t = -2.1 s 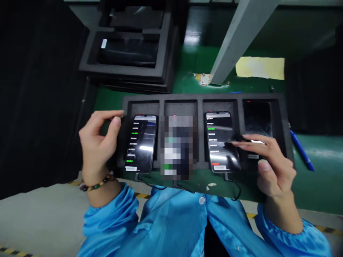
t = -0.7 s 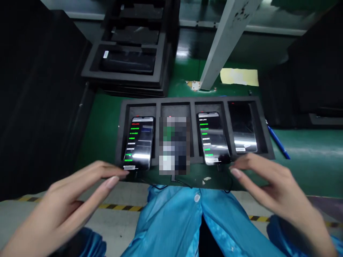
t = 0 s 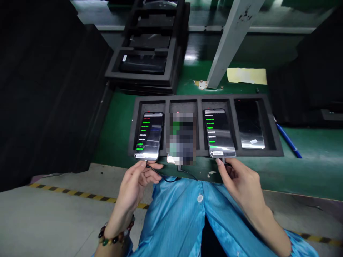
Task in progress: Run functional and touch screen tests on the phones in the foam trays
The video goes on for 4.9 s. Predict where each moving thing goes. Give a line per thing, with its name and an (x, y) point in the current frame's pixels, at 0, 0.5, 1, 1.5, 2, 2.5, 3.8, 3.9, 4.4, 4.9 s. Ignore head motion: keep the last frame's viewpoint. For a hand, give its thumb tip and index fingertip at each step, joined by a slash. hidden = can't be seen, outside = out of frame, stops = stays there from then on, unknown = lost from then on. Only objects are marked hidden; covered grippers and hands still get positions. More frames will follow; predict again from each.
yellow paper sheet: (247, 76) (247, 76) (247, 76) (247, 76) (247, 76) (247, 76) (249, 75) (250, 75) (265, 55) (227, 83)
short black cable: (161, 176) (167, 185) (179, 194) (180, 199) hidden hidden hidden hidden hidden hidden
short black cable: (189, 175) (189, 175) (175, 166) (201, 180) hidden hidden hidden hidden hidden hidden
short black cable: (226, 166) (210, 180) (226, 181) (248, 184) (282, 187) (287, 73) hidden hidden (268, 98) (268, 98)
left hand: (149, 161)/(155, 163) (147, 161)/(149, 176) (167, 162)/(173, 166) (182, 184)/(185, 186) (255, 189)/(263, 158) (212, 171)/(220, 161) (154, 166)/(160, 165) (154, 164)/(160, 162) (152, 156)/(158, 154) unknown
right hand: (219, 163)/(222, 168) (197, 178)/(205, 180) (171, 165)/(179, 169) (194, 188)/(195, 193) (286, 178)/(260, 163) (272, 82)/(276, 80) (238, 77)/(247, 72) (237, 76)/(246, 73) (253, 52)/(259, 49) (230, 73)/(237, 60)

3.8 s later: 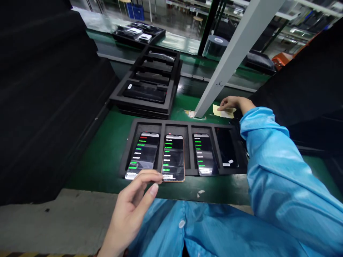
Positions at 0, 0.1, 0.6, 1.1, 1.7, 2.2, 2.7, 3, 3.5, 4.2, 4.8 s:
yellow paper sheet: (223, 111) (224, 111) (232, 102) (210, 116) (215, 123) (207, 118) (210, 123) stops
left hand: (156, 184)/(160, 183) (155, 182)/(160, 181) (152, 174)/(157, 172) unknown
right hand: (216, 112)/(222, 109) (216, 111)/(222, 109) (225, 99)/(228, 98) (213, 111)/(216, 103) (224, 152)/(218, 138) (214, 120)/(212, 121) (226, 165)/(217, 154) (220, 159)/(212, 150) (219, 156)/(211, 147) (206, 169)/(191, 160) (220, 157)/(211, 148)

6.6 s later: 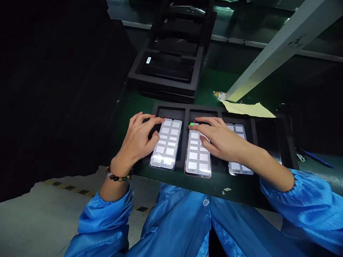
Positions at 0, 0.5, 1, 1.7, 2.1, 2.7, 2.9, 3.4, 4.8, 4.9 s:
left hand: (156, 132)/(164, 122) (151, 152)/(159, 139) (146, 171)/(157, 158) (153, 182)/(168, 168) (162, 183)/(179, 169) (163, 159)/(177, 143) (164, 150)/(178, 134) (170, 137)/(182, 123) (168, 136)/(176, 122) (164, 136)/(170, 122)
right hand: (202, 136)/(190, 129) (201, 159)/(188, 149) (202, 181)/(185, 169) (218, 191)/(200, 176) (229, 189)/(212, 175) (220, 158)/(208, 143) (219, 148)/(208, 134) (218, 141)/(207, 127) (206, 134)/(194, 122) (201, 134)/(188, 122)

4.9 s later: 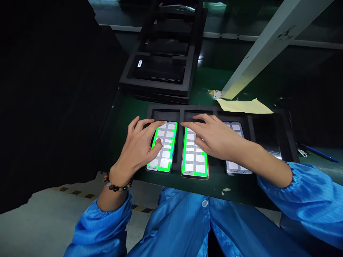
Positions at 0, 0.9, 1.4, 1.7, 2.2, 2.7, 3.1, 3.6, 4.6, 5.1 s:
left hand: (159, 139)/(165, 124) (158, 136)/(163, 123) (161, 150)/(168, 134) (157, 166)/(166, 146) (152, 189)/(162, 171) (154, 177)/(159, 160) (153, 174)/(158, 159) (165, 168)/(171, 153) (148, 154)/(152, 143) (156, 152)/(161, 140)
right hand: (196, 135)/(183, 123) (205, 135)/(193, 123) (205, 147)/(193, 134) (207, 162)/(192, 150) (210, 190)/(191, 178) (201, 178)/(184, 169) (223, 176)/(206, 165) (204, 166)/(190, 158) (217, 153)/(204, 144) (208, 150)/(196, 143)

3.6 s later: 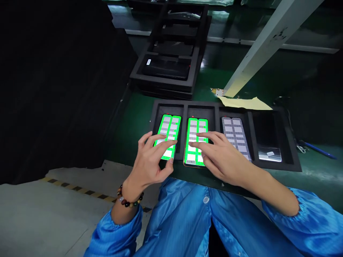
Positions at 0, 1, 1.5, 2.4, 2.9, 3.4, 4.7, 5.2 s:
left hand: (168, 156)/(175, 142) (153, 143)/(157, 133) (160, 141)/(165, 130) (160, 132)/(165, 122) (159, 137)/(167, 127) (143, 126)/(148, 118) (146, 131)/(147, 118) (147, 131)/(147, 118)
right hand: (205, 154)/(193, 148) (218, 142)/(206, 136) (210, 140)/(199, 135) (213, 130)/(204, 126) (202, 155)/(189, 151) (241, 123)/(229, 118) (278, 182)/(255, 164) (267, 147)/(249, 138)

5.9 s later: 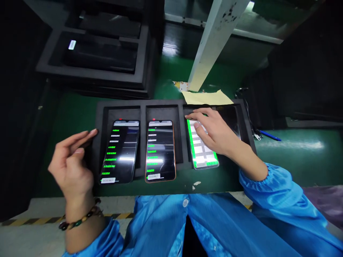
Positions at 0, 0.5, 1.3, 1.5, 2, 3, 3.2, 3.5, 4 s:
right hand: (196, 125)/(188, 119) (212, 137)/(201, 130) (211, 169)/(196, 159) (228, 163)/(214, 153) (215, 158)/(202, 147) (201, 148)/(190, 136) (214, 144)/(202, 133) (205, 136)/(195, 125) (211, 129)/(200, 120)

